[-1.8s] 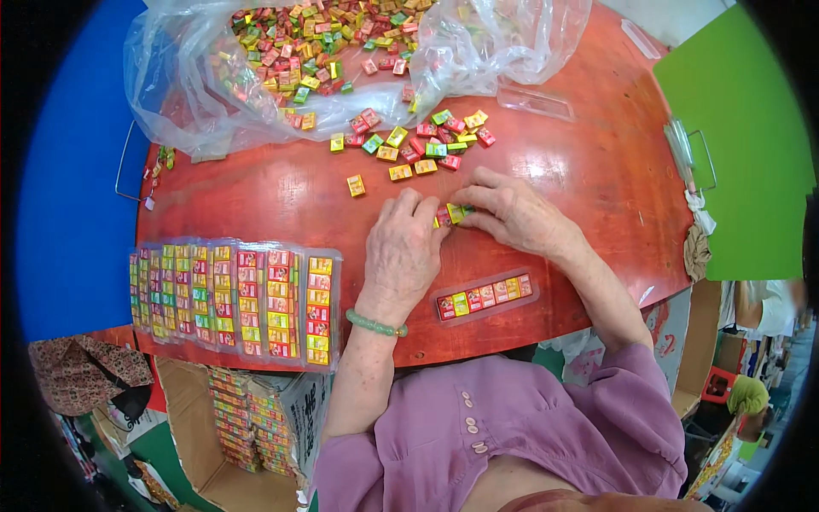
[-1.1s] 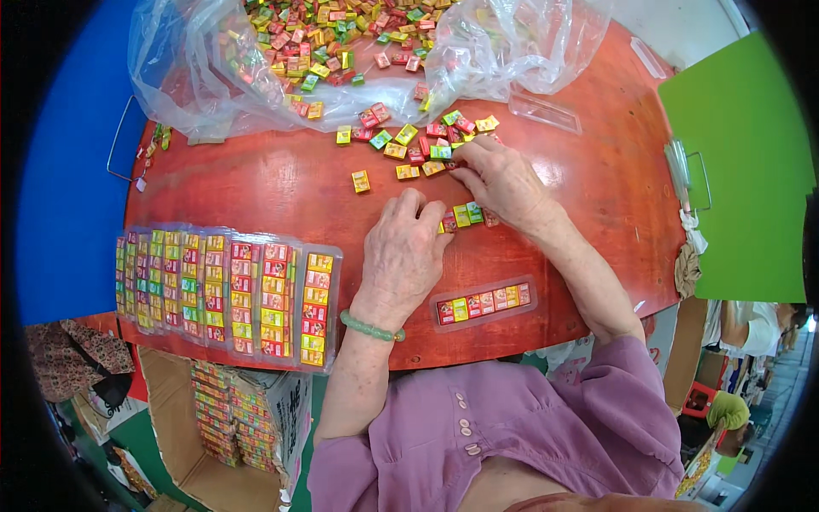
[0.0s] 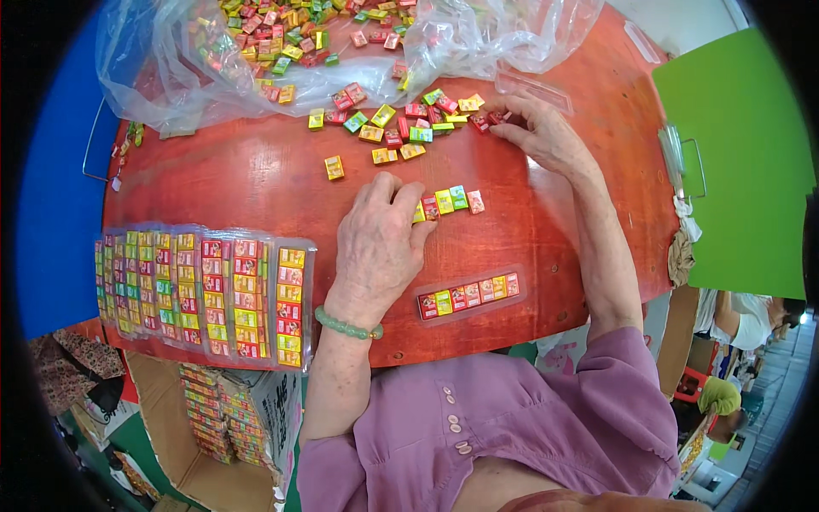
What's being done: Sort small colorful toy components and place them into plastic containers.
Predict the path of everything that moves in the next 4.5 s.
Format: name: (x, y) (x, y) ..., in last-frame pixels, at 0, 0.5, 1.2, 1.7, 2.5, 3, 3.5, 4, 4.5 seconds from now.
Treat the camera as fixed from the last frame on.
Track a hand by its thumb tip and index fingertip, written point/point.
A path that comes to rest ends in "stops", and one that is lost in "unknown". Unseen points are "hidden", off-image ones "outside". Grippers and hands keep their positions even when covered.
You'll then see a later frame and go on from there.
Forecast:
row of small colorful toy boxes: (443, 202) (445, 204) (444, 199) (449, 200) (455, 199) (459, 199) (455, 205) (462, 212) (525, 89)
small orange toy box: (471, 104) (471, 105) (496, 192) (494, 205) (489, 198) (486, 201) hidden hidden hidden
small red toy box: (498, 116) (504, 146) (513, 190) (513, 188) (508, 199) (501, 200) hidden hidden hidden
left hand: (424, 224)/(419, 191) (426, 224)/(420, 190) (419, 225)/(412, 186) (417, 222)/(412, 188) (420, 223)/(418, 193) (430, 221)/(426, 188) (435, 223)/(437, 193) (445, 223)/(449, 199) (516, 94)/(514, 80)
right hand: (492, 126)/(486, 109) (479, 112)/(474, 94) (499, 196)/(509, 188) (517, 201)/(502, 177) (495, 214)/(501, 188) (486, 217)/(478, 184) (468, 218)/(468, 189) (471, 221)/(479, 200) (529, 97)/(536, 84)

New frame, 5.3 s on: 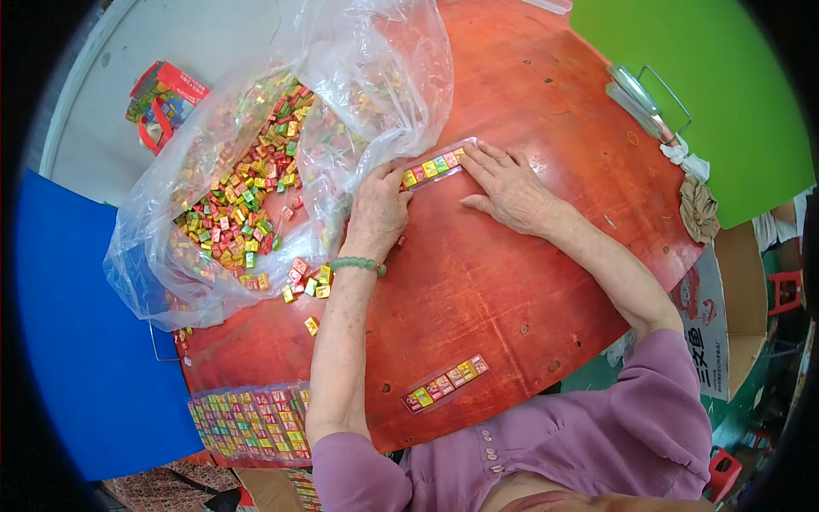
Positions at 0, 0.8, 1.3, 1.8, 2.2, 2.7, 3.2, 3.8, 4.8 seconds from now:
row of small colorful toy boxes: (434, 168) (474, 239) (428, 319) (437, 359) (440, 361) (423, 364) (317, 429) (313, 430) (310, 418)
small red toy box: hidden hidden hidden hidden (473, 339) (468, 339) (324, 379) (309, 384) (308, 381)
small red toy box: hidden (428, 255) (370, 346) (382, 329) stops
clear tray of red and yellow boxes: (447, 383) (447, 383) (447, 383) (447, 383) (447, 383) (447, 383) (447, 383) (447, 383) (406, 387)
clear plastic tray: (434, 168) (474, 237) (430, 315) (440, 354) (443, 356) (427, 360) (320, 426) (315, 428) (310, 417)
left hand: (410, 194)/(404, 169) (429, 264)/(419, 253) (386, 343)/(368, 328) (398, 332)/(364, 309) (445, 402)/(400, 376) (418, 408)/(371, 381) (385, 484)/(330, 461) (373, 488)/(326, 462) (367, 434)/(311, 410)
right hand: (466, 201)/(464, 154) (492, 261)/(479, 217) (450, 346)/(423, 303) (466, 379)/(439, 342) (498, 317)/(488, 296) (480, 306)/(470, 287) (315, 357)/(306, 343) (302, 371)/(295, 358) (420, 399)/(395, 371)

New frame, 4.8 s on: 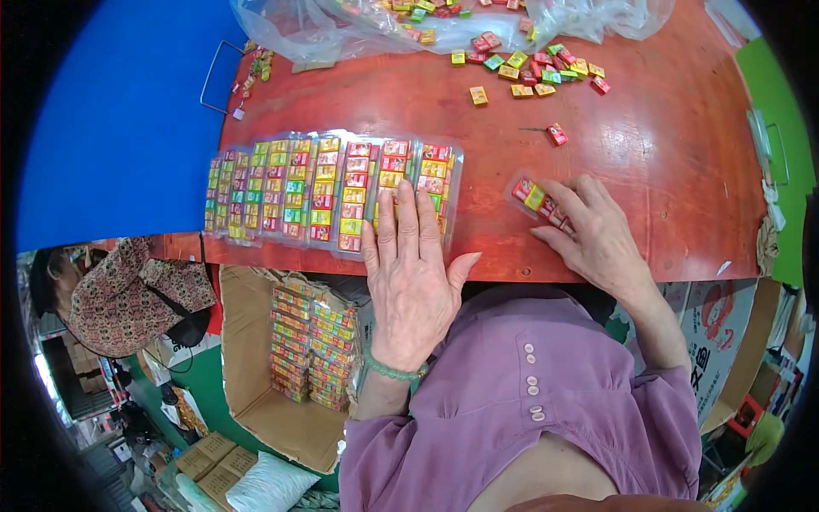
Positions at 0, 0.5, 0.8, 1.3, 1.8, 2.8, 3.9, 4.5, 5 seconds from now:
clear tray of red and yellow boxes: (548, 209) (478, 205) (466, 208) stops
stack of clear plastic trays: hidden hidden (764, 136) (764, 136) (753, 130) (697, 123) (722, 108) (721, 123) (753, 161)
small stack of clear plastic trays: hidden hidden hidden (760, 129) (760, 129) (760, 129) (753, 122) (753, 131) (785, 218)
yellowish clear plastic tray: hidden hidden hidden hidden hidden (734, 118) (675, 107) (681, 120) (745, 164)
left hand: (466, 253)/(419, 190) (462, 254)/(416, 189) (448, 250)/(403, 188) (544, 257)/(530, 191) (575, 246)/(583, 199) (663, 86)/(665, 98) (697, 109)/(691, 102) (703, 124)/(698, 116) (750, 144)/(743, 141)
right hand: (545, 234)/(543, 187) (491, 216)/(489, 177) (465, 222)/(470, 202) (680, 133)/(683, 126) (745, 150)/(751, 149) (724, 126)/(728, 116) (749, 132)/(759, 134) (756, 141)/(760, 134) (784, 233)/(784, 222)

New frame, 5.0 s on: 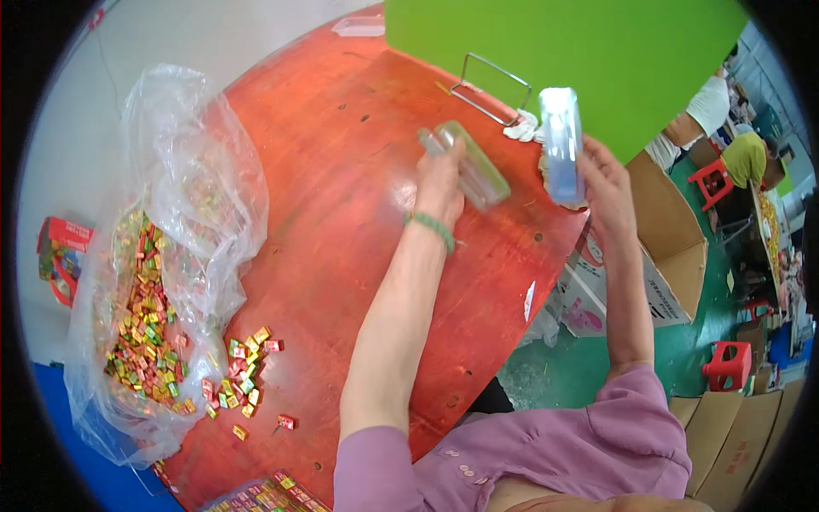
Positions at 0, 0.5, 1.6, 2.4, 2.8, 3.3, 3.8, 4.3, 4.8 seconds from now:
stack of clear plastic trays: (466, 166) (446, 249) (353, 334) (304, 320) (309, 323) (315, 325) (309, 321) (300, 327) (306, 331)
small stack of clear plastic trays: (562, 145) (442, 244) hidden hidden hidden hidden hidden hidden hidden
clear plastic tray: hidden hidden hidden hidden hidden hidden (344, 214) (333, 188) (333, 188)
left hand: (457, 138)/(454, 138) (440, 209)/(429, 202) (375, 295)/(364, 279) (328, 289)/(317, 272) (341, 289)/(329, 267) (358, 292)/(341, 269) (336, 287)/(320, 268) (336, 285)/(322, 273) (347, 288)/(333, 271)
right hand: (577, 154)/(568, 137) (456, 255)/(451, 230) (399, 292)/(403, 295) (356, 179)/(353, 175) (379, 315)/(376, 305) (381, 314)/(384, 308) (397, 195)/(383, 194) (373, 227)/(373, 217) (394, 286)/(393, 283)

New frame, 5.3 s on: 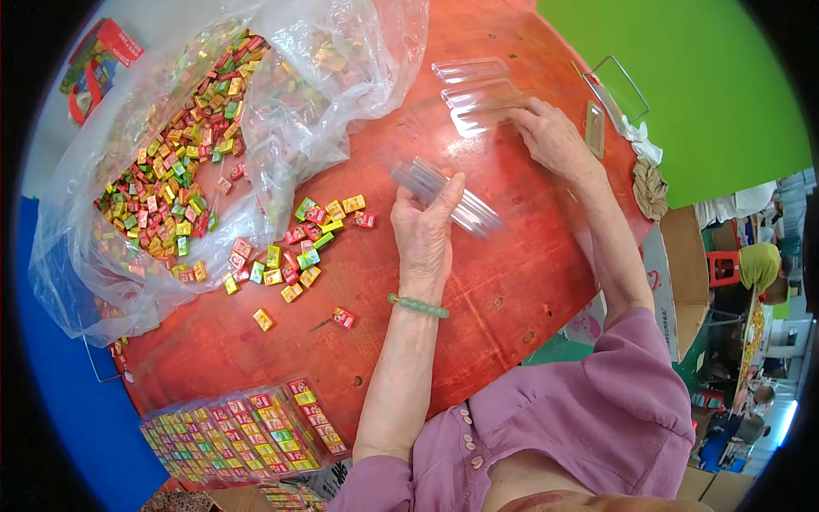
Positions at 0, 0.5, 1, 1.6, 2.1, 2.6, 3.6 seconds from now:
stack of clear plastic trays: (447, 197) (448, 199) (449, 194) (478, 213) (469, 208) (491, 218) (475, 213)
clear plastic tray: (470, 69) (479, 67) (507, 69) stops
clear plastic tray: (480, 93) (487, 86) (512, 92) stops
clear plastic tray: (491, 116) (504, 117) (518, 118) (527, 119) stops
left hand: (456, 178)/(434, 163) (452, 181)/(433, 167) (461, 182)/(437, 158) (493, 211)/(477, 177) (477, 198)/(460, 170) (511, 208)/(495, 180) (491, 194)/(481, 181)
right hand: (516, 125)/(512, 113) (442, 105)/(446, 75) (494, 105)/(488, 80) (507, 240)/(502, 239) (564, 172)/(554, 162) (542, 205)/(540, 194) (577, 189)/(569, 178)

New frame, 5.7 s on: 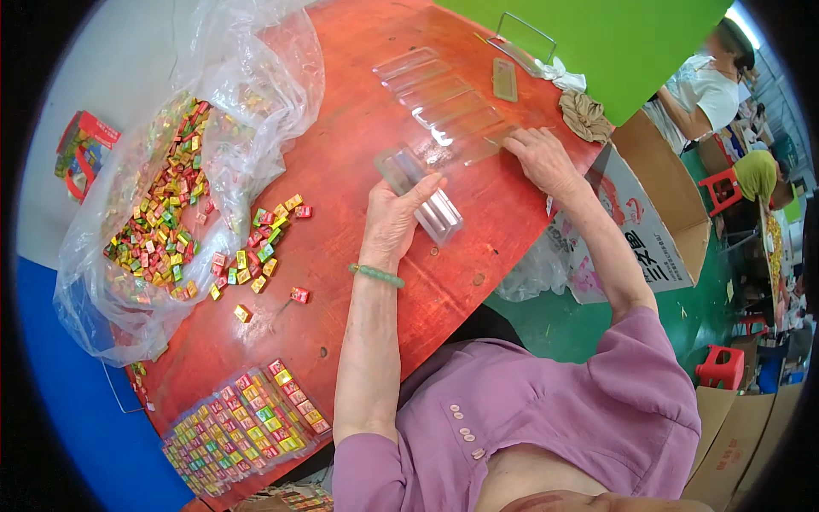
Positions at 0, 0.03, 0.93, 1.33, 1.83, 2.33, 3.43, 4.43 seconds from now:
stack of clear plastic trays: (420, 196) (421, 195) (460, 210) (438, 201) (446, 202) (458, 205) (453, 213) (422, 204)
clear plastic tray: hidden hidden (498, 191) (521, 158) (505, 161) stops
left hand: (432, 176)/(428, 168) (434, 176)/(431, 168) (479, 204)/(475, 188) (449, 187)/(446, 167) (459, 190)/(453, 169) (485, 201)/(469, 182) (473, 200)/(464, 189) (436, 183)/(429, 177)
right hand: (522, 158)/(507, 147) (522, 155)/(506, 144) (523, 198)/(521, 196) (553, 182)/(540, 164) (526, 185)/(520, 173) (484, 219)/(481, 220) (473, 223)/(470, 220) (537, 187)/(533, 181)

